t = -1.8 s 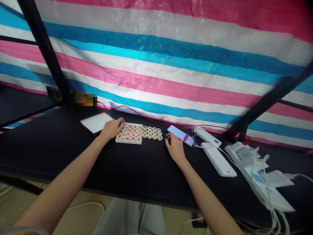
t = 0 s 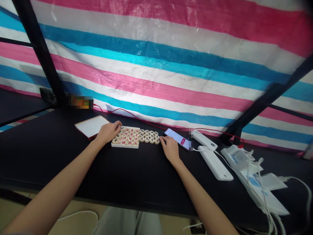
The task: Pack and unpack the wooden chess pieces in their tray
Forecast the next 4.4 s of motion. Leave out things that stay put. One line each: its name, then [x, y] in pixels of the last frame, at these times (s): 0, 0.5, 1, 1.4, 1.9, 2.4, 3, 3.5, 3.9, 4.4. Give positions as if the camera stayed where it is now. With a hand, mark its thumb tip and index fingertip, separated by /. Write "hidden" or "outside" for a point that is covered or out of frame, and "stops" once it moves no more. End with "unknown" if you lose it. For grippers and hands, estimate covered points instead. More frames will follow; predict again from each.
right hand: [161, 138]/[160, 138] [161, 135]/[159, 134] [161, 134]/[158, 133] [162, 135]/[160, 131] [161, 142]/[160, 149] [160, 143]/[158, 146] [159, 144]/[158, 147] [122, 142]/[117, 140] [118, 144]/[118, 141] [116, 143]/[115, 138]

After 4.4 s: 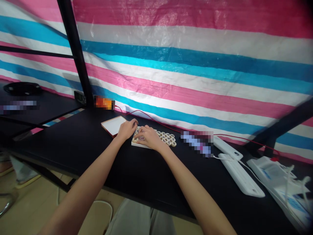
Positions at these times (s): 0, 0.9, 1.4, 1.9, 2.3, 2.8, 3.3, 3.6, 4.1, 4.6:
round wooden chess piece, black character: [135, 140] [135, 139] [141, 137] [160, 147] [160, 146] [159, 145] [159, 144] [159, 144] hidden hidden
left hand: [136, 124]/[137, 124] [136, 124]/[137, 124] [136, 124]/[137, 124] [135, 124]/[136, 123] [137, 126]/[136, 128] [138, 126]/[136, 130] stops
right hand: [136, 143]/[135, 138] [136, 142]/[134, 138] [144, 139]/[141, 135] [163, 150]/[160, 147] [164, 149]/[160, 146] [165, 148]/[159, 144] [165, 149]/[159, 144] [165, 148]/[160, 143] [142, 140]/[140, 135] [139, 140]/[141, 139]

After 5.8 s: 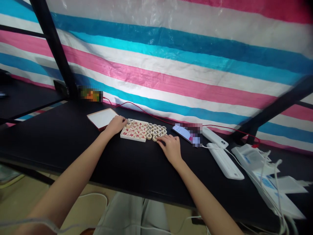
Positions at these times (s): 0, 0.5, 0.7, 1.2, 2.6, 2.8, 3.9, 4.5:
round wooden chess piece, black character: hidden hidden hidden hidden [128, 126] [130, 127] [160, 141] [160, 139]
right hand: [158, 141]/[157, 140] [158, 140]/[156, 139] [158, 140]/[156, 139] [149, 133]/[146, 130] [128, 127]/[129, 126] [132, 126]/[134, 127] [164, 142]/[164, 142] [163, 141]/[162, 141]

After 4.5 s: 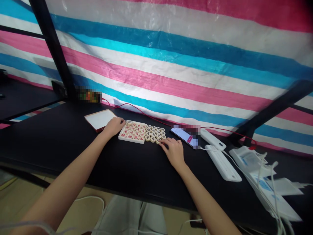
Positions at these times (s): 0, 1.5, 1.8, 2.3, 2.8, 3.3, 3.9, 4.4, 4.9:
round wooden chess piece, black character: [129, 123] [129, 123] [127, 123] [133, 124] [163, 143] stops
right hand: [161, 143]/[160, 143] [131, 124]/[132, 121] [127, 123]/[130, 122] [133, 124]/[134, 124] [165, 146]/[162, 143] [166, 145]/[164, 144] stops

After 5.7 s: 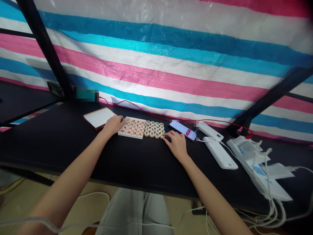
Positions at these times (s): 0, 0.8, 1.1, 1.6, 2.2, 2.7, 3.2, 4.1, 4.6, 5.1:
round wooden chess piece, red character: [128, 119] [128, 119] [128, 119] [128, 119] [128, 119] [128, 119] [128, 119] [123, 124] [122, 125] [146, 130]
left hand: [124, 120]/[122, 122] [124, 120]/[121, 123] [124, 120]/[121, 123] [125, 120]/[122, 124] [125, 118]/[122, 123] [126, 119]/[122, 123] [125, 119]/[122, 122] [119, 126]/[117, 130] stops
right hand: [164, 137]/[164, 136] [167, 136]/[165, 134] [168, 135]/[166, 132] [167, 129]/[166, 124] [165, 127]/[166, 121] [164, 127]/[164, 122] [165, 128]/[165, 122] [121, 125]/[123, 124] [122, 124]/[123, 122] [144, 131]/[146, 129]

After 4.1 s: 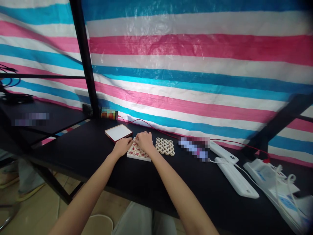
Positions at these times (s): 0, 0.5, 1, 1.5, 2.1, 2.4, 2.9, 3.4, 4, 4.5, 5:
round wooden chess piece, red character: [136, 140] [135, 140] [156, 146] [158, 156] [158, 155] [157, 155] [157, 155] [155, 156] [157, 154] stops
right hand: [136, 140]/[137, 139] [136, 139]/[137, 138] [156, 147]/[157, 145] [159, 159]/[158, 156] [158, 156]/[160, 157] [161, 156]/[159, 157] [159, 157]/[158, 157] [158, 157]/[157, 158] [159, 156]/[160, 157] stops

